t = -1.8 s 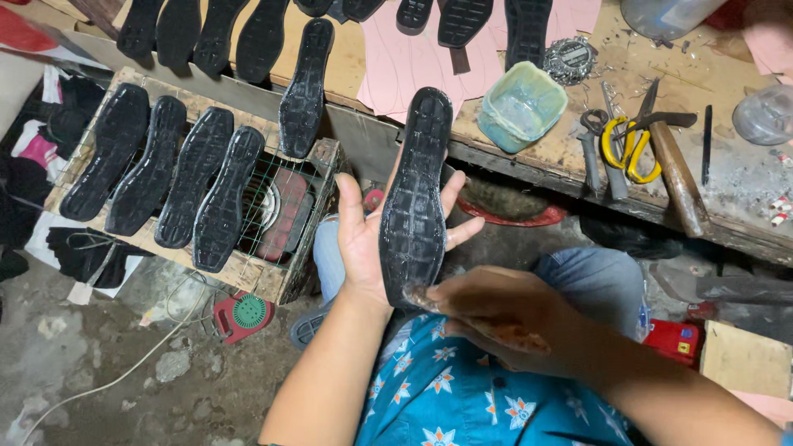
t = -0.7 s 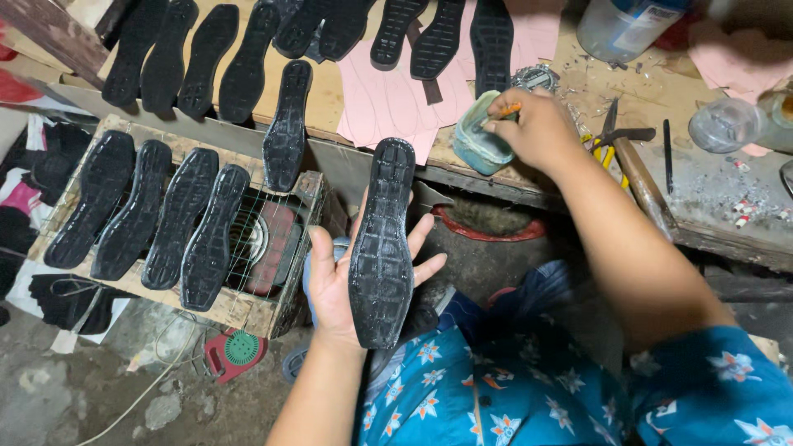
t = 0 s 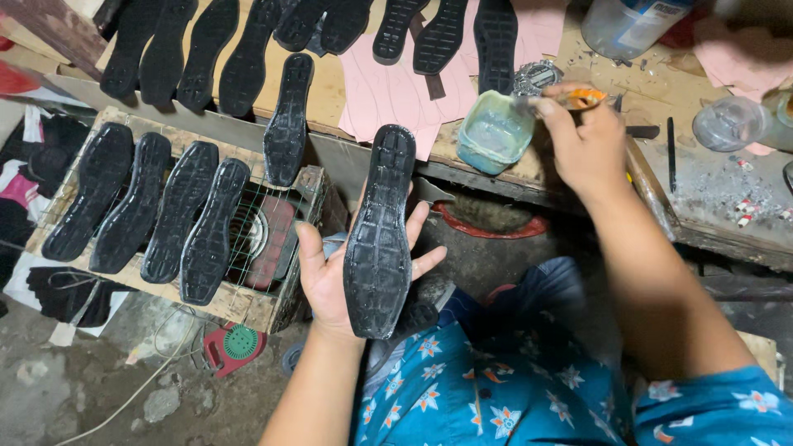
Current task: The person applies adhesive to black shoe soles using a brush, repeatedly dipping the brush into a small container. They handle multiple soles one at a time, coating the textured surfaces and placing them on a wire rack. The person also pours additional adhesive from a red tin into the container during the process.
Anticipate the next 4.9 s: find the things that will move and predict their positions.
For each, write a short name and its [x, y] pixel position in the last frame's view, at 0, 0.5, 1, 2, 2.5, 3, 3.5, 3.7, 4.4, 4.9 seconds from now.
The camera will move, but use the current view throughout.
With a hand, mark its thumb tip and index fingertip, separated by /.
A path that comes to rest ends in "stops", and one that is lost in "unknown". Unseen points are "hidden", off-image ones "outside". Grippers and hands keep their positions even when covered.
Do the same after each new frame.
black shoe sole: [380, 233] [403, 238] [387, 224] [376, 193] [389, 199] [407, 219] [405, 253] [361, 256] [330, 263] [376, 257]
orange-handled glue brush: [564, 102] [527, 209] [508, 282] [475, 355] [459, 359] [447, 380] [531, 250] [588, 107] [519, 115] [567, 101]
left hand: [294, 227]/[382, 178] [321, 240]/[403, 184] [302, 215]/[383, 170] [290, 193]/[372, 145] [307, 193]/[391, 152] [321, 207]/[416, 167] [301, 246]/[412, 193] [234, 276]/[345, 202] [229, 261]/[326, 201] [286, 239]/[372, 185]
right hand: [544, 107]/[540, 105] [487, 222]/[493, 201] [471, 291]/[469, 278] [447, 350]/[438, 329] [427, 359]/[417, 339] [415, 369]/[397, 347] [492, 238]/[505, 219] [554, 110]/[562, 91] [508, 129]/[518, 122] [552, 96]/[548, 95]

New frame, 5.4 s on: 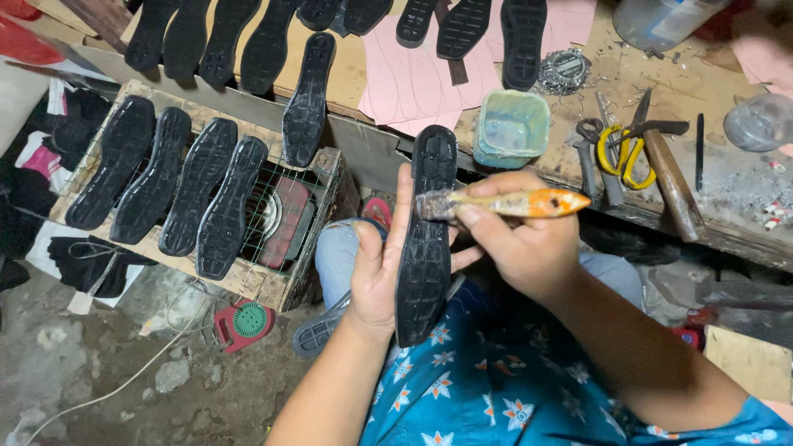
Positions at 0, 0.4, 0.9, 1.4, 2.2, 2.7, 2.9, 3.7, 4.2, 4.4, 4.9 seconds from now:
black shoe sole: [426, 238] [428, 248] [420, 262] [412, 262] [403, 235] [352, 200] [350, 206] [376, 175] [347, 96] [344, 95] [349, 101]
orange-handled glue brush: [502, 204] [497, 236] [535, 167] [583, 162] [447, 298] [456, 254] [469, 233] [447, 140] [384, 38] [373, 29] [420, 42]
left hand: [352, 225]/[410, 166] [344, 224]/[418, 171] [336, 254]/[423, 194] [326, 244]/[419, 191] [328, 204]/[398, 170] [308, 208]/[301, 143] [274, 200]/[265, 155] [304, 240]/[313, 216] [294, 155]/[309, 138] [297, 154]/[307, 134] [305, 162]/[322, 154]
right hand: [472, 213]/[479, 196] [461, 245]/[467, 227] [505, 169]/[517, 153] [535, 169]/[552, 153] [450, 311]/[444, 298] [452, 248]/[421, 238] [467, 217]/[433, 207] [450, 115]/[429, 105] [359, 1]/[355, 3] outside [413, 21]/[390, 25]

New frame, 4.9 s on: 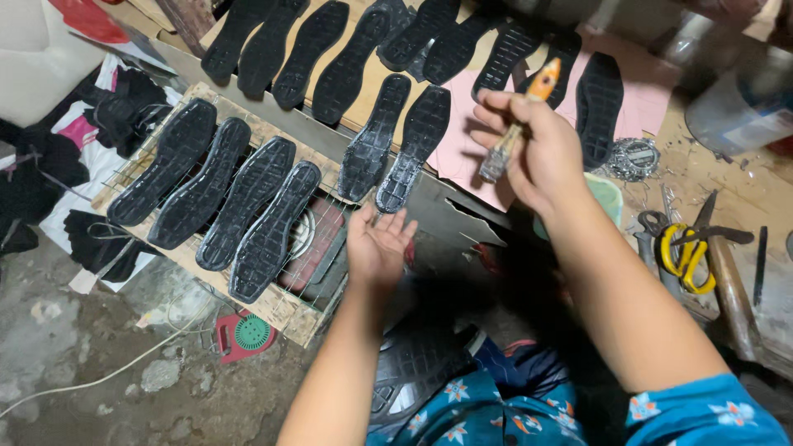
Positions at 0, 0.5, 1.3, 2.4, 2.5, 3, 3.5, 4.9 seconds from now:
orange-handled glue brush: [520, 120] [688, 291] [600, 240] [697, 236] [701, 239] [700, 238] [687, 240] [675, 233]
small pale green glue container: [600, 202] [600, 202] [583, 226] [588, 206] stops
black shoe sole: [413, 369] [413, 369] [413, 369] [413, 369] [427, 347] [425, 340] [437, 315] [439, 386]
left hand: [365, 203]/[381, 196] [575, 272]/[556, 181] [558, 248]/[590, 190] [459, 322]/[446, 296] [435, 366]/[413, 329] [423, 372]/[399, 357] [434, 319]/[440, 289] [409, 316]/[385, 285]
right hand: [521, 101]/[491, 97] [690, 291]/[687, 270] [592, 244]/[588, 229] [721, 229]/[714, 228] [724, 234]/[710, 235] [735, 236]/[708, 232] [733, 235]/[693, 233] [716, 231]/[680, 229]

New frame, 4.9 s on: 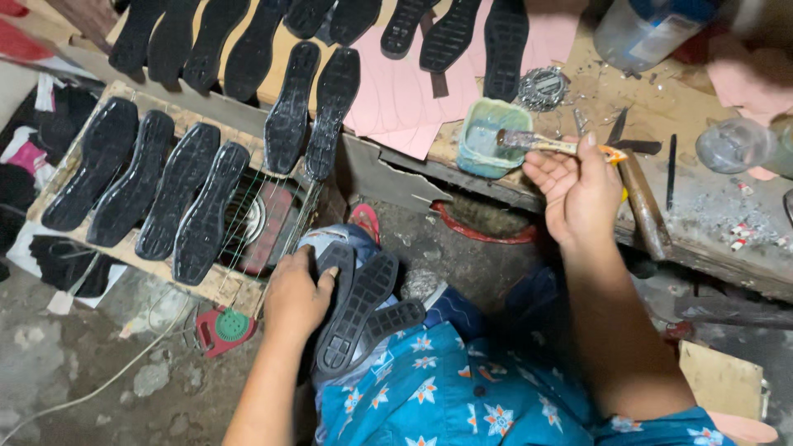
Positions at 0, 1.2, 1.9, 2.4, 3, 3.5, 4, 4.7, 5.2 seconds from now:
orange-handled glue brush: [561, 146] [572, 141] [584, 156] [576, 197] [546, 218] [529, 235] [520, 275] [485, 274] [494, 286]
black shoe sole: [504, 47] outside [350, 317] [390, 282] [404, 278] [402, 269] [390, 262] [396, 254] [380, 208]
left hand: [335, 268]/[311, 244] [484, 5]/outside [292, 239]/[354, 242] [357, 311]/[401, 238] [374, 330]/[408, 219] [381, 322]/[401, 212] [359, 300]/[392, 206] [366, 277]/[402, 200] [344, 224]/[387, 161]
right hand: [593, 136]/[566, 141] [601, 133]/[579, 134] [616, 154]/[581, 154] [578, 197]/[559, 184] [517, 221]/[512, 207] [497, 237]/[501, 214] [476, 278]/[483, 265] [462, 291]/[452, 275] [460, 285]/[461, 267]

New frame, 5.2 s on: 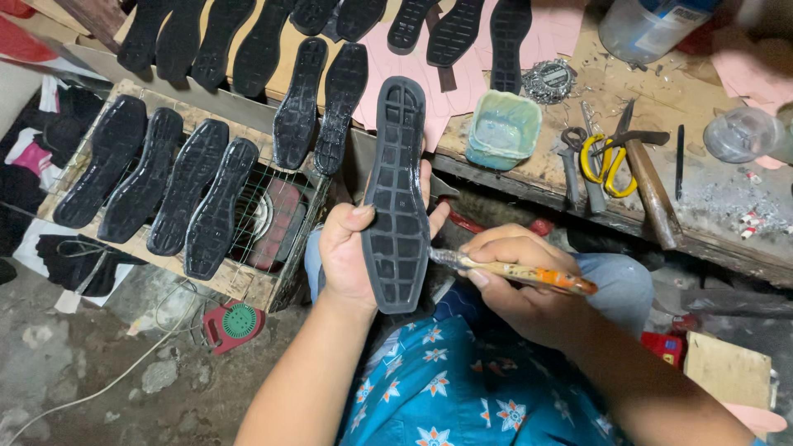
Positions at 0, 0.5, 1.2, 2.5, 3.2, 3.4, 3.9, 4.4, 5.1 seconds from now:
orange-handled glue brush: [512, 271] [496, 272] [503, 286] [601, 172] [508, 112] [517, 107] [550, 152] [498, 253] [504, 265]
black shoe sole: [398, 196] [397, 178] [390, 152] [390, 179] [379, 216] [373, 211] [381, 212] [415, 205] [420, 204]
left hand: [364, 212]/[403, 150] [360, 193]/[403, 127] [354, 181]/[395, 110] [348, 179]/[394, 138] [337, 216]/[381, 169] [321, 225]/[371, 165] [304, 199]/[365, 146] [352, 197]/[385, 143] [352, 189]/[396, 143]
right hand: [477, 271]/[479, 253] [465, 279]/[459, 260] [470, 290]/[469, 263] [562, 174]/[574, 166] [494, 127]/[499, 116] [509, 114]/[515, 108] [540, 143]/[532, 143] [467, 256]/[474, 243] [472, 271]/[482, 248]

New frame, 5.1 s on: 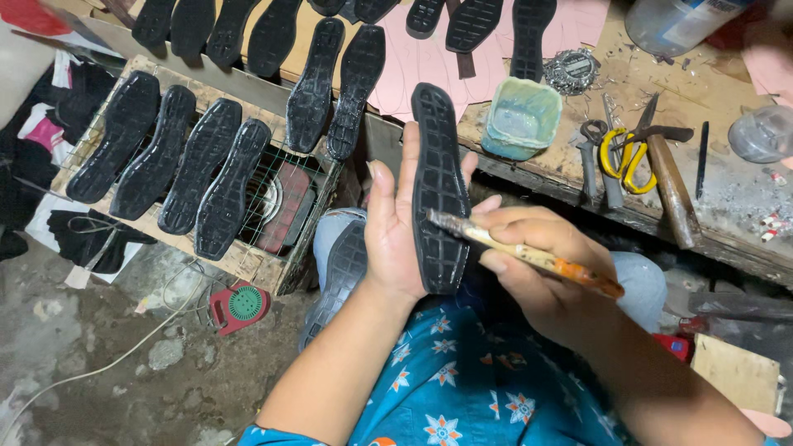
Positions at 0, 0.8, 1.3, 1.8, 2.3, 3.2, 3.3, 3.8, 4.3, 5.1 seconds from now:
orange-handled glue brush: [525, 254] [517, 317] [515, 314] [553, 98] [565, 96] [524, 185] [520, 197] [494, 272] [523, 217] [515, 94]
black shoe sole: [439, 190] [414, 171] [390, 163] [348, 210] [371, 219] [443, 218] [441, 216] [424, 206] [441, 219] [387, 242]
left hand: [371, 171]/[416, 126] [328, 153]/[393, 97] [301, 153]/[379, 99] [249, 202]/[346, 139] [290, 199]/[374, 161] [381, 209]/[422, 141] [373, 206]/[416, 141] [351, 188]/[392, 134] [352, 182]/[430, 136] [307, 203]/[386, 165]
right hand: [491, 259]/[503, 236] [482, 332]/[478, 307] [488, 318]/[481, 298] [534, 113]/[545, 101] [552, 97]/[557, 99] [500, 185]/[509, 171] [493, 199]/[503, 185] [467, 274]/[476, 257] [490, 222]/[500, 207] [510, 108]/[505, 92]

